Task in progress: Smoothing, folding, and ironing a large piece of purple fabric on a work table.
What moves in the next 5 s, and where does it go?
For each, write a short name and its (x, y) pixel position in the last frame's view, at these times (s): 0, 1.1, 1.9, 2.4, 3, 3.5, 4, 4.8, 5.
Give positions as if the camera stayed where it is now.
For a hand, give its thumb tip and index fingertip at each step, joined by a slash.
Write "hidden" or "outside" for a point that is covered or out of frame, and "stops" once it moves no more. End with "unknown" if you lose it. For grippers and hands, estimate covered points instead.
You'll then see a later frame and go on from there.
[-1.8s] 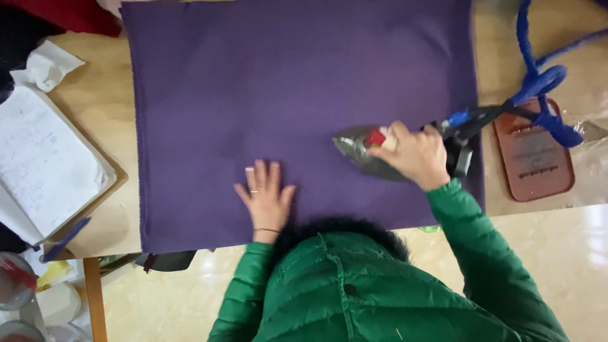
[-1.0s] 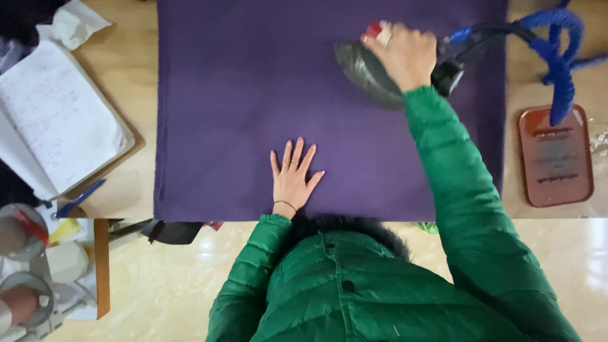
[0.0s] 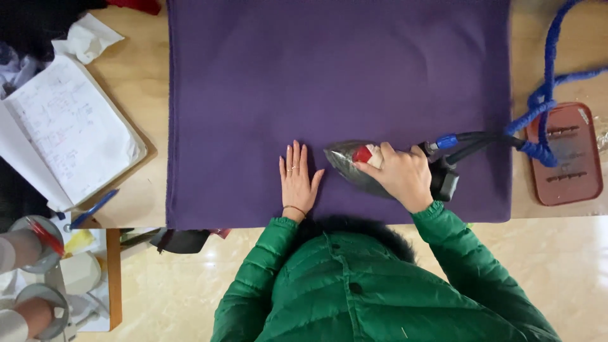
steam iron with red button and blue hose: (388, 170) (376, 61) (378, 60) (378, 60) (378, 59) (373, 111) (375, 159) (373, 66) (373, 66)
left hand: (324, 172)/(305, 147) (326, 174)/(317, 150) (325, 173)/(316, 149) (325, 173)/(316, 149) (325, 172)/(316, 148) (322, 168)/(304, 145) (318, 167)/(298, 146) (339, 197)/(333, 168) (339, 198)/(334, 169)
right hand: (355, 164)/(386, 156) (343, 29)/(378, 36) (343, 29)/(378, 34) (343, 28)/(378, 33) (344, 27)/(376, 30) (338, 106)/(367, 100) (342, 151)/(371, 140) (338, 40)/(371, 38) (337, 40)/(372, 36)

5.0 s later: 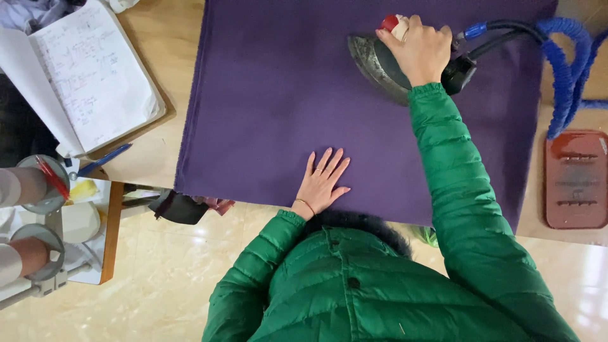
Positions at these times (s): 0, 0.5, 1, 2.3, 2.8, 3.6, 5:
steam iron with red button and blue hose: (408, 63) (410, 72) (427, 190) (475, 75) (461, 159) (505, 69) (356, 173)
left hand: (350, 189)/(350, 159) (347, 186)/(347, 159) (343, 181)/(335, 153) (351, 168)/(340, 142) (349, 157)/(334, 131) (333, 157)/(321, 133) (192, 188)/(191, 189)
right hand: (377, 30)/(412, 32) (379, 46)/(402, 38) (401, 192)/(429, 181) (443, 66)/(465, 50) (433, 163)/(463, 149) (486, 41)/(520, 37) (333, 165)/(362, 151)

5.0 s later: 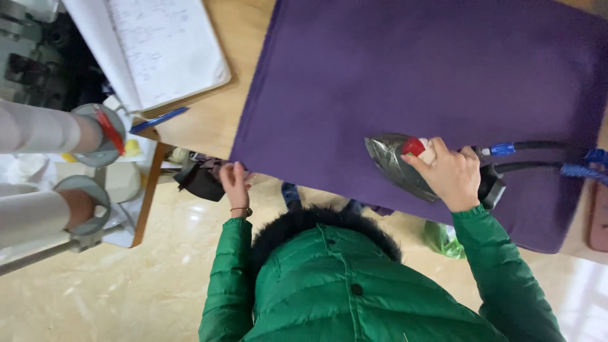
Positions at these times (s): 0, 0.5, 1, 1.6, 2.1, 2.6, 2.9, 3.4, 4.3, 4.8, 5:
steam iron with red button and blue hose: (427, 169) (353, 144) (313, 98) (309, 131) (315, 103) (311, 146) (320, 92) (341, 38) (361, 158) (395, 61) (403, 43)
left hand: (241, 163)/(239, 164) (242, 164)/(239, 171) (242, 164)/(240, 171) (249, 166)/(247, 168) (241, 166)/(241, 167) (239, 156)/(225, 149) (290, 145)/(273, 120) (296, 139)/(278, 112) (306, 140)/(292, 109) (303, 142)/(290, 116) (300, 142)/(285, 119)
right hand: (405, 158)/(436, 148) (320, 125)/(350, 123) (278, 87)/(308, 83) (274, 117)/(304, 109) (278, 97)/(309, 87) (278, 142)/(304, 126) (287, 61)/(321, 59) outside (331, 147)/(360, 138) (371, 27)/(403, 23) (377, 5)/(409, 9)

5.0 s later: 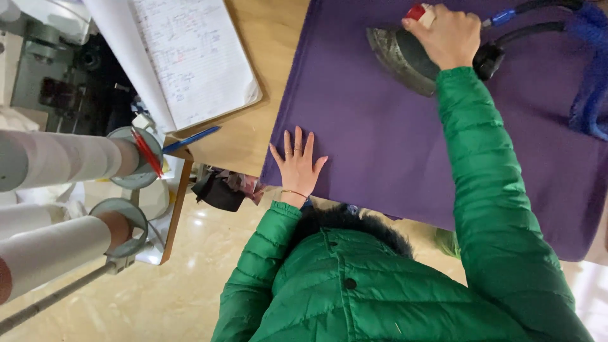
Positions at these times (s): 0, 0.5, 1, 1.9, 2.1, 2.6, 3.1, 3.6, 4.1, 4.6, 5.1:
steam iron with red button and blue hose: (429, 55) (427, 69) (408, 112) (402, 114) (401, 114) (400, 126) (412, 78) stops
left hand: (327, 156)/(312, 133) (331, 158)/(316, 135) (343, 159)/(330, 130) (325, 166)/(313, 139) (330, 164)/(317, 134) (331, 161)/(322, 132) (325, 162)/(320, 144) (328, 166)/(322, 145) stops
right hand: (405, 18)/(436, 22) (392, 48)/(423, 37) (380, 83)/(413, 88) unknown

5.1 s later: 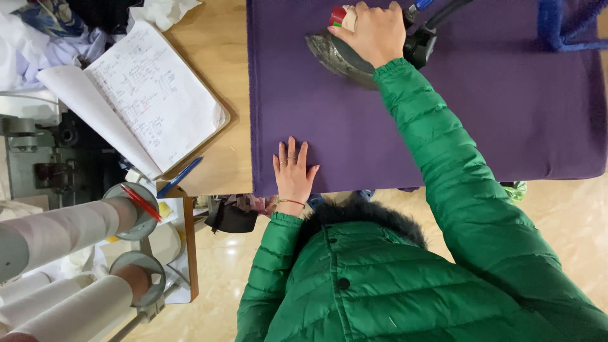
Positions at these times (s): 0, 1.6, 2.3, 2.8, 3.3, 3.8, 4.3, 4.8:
steam iron with red button and blue hose: (368, 50) hidden (414, 152) (427, 57) (424, 14) (427, 79) (418, 62) (407, 14)
left hand: (316, 164)/(305, 143) (317, 163)/(306, 141) (333, 152)/(316, 127) (347, 145)/(325, 123) (357, 151)/(334, 130) (383, 127)/(357, 108) (383, 133)/(360, 115) (367, 149)/(350, 131)

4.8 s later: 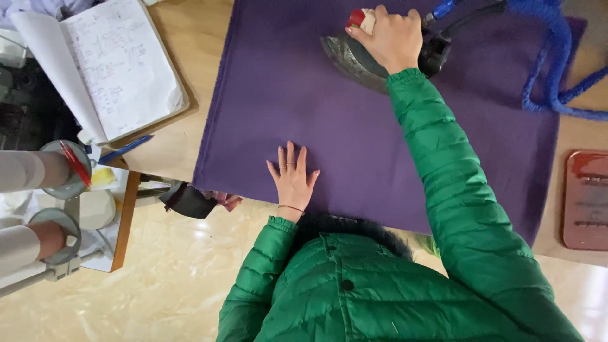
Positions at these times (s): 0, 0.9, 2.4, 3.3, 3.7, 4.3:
steam iron with red button and blue hose: (380, 55) (372, 96) (376, 71) (393, 172) (434, 182) (445, 67)
left hand: (318, 170)/(305, 149) (313, 161)/(307, 165) (318, 162)/(308, 145) (312, 169)/(297, 143) (305, 161)/(290, 137) (293, 145)/(269, 125)
right hand: (347, 28)/(382, 24) (335, 85)/(362, 74) (343, 46)/(376, 43) (361, 180)/(382, 160) (402, 174)/(432, 166) (420, 39)/(442, 32)

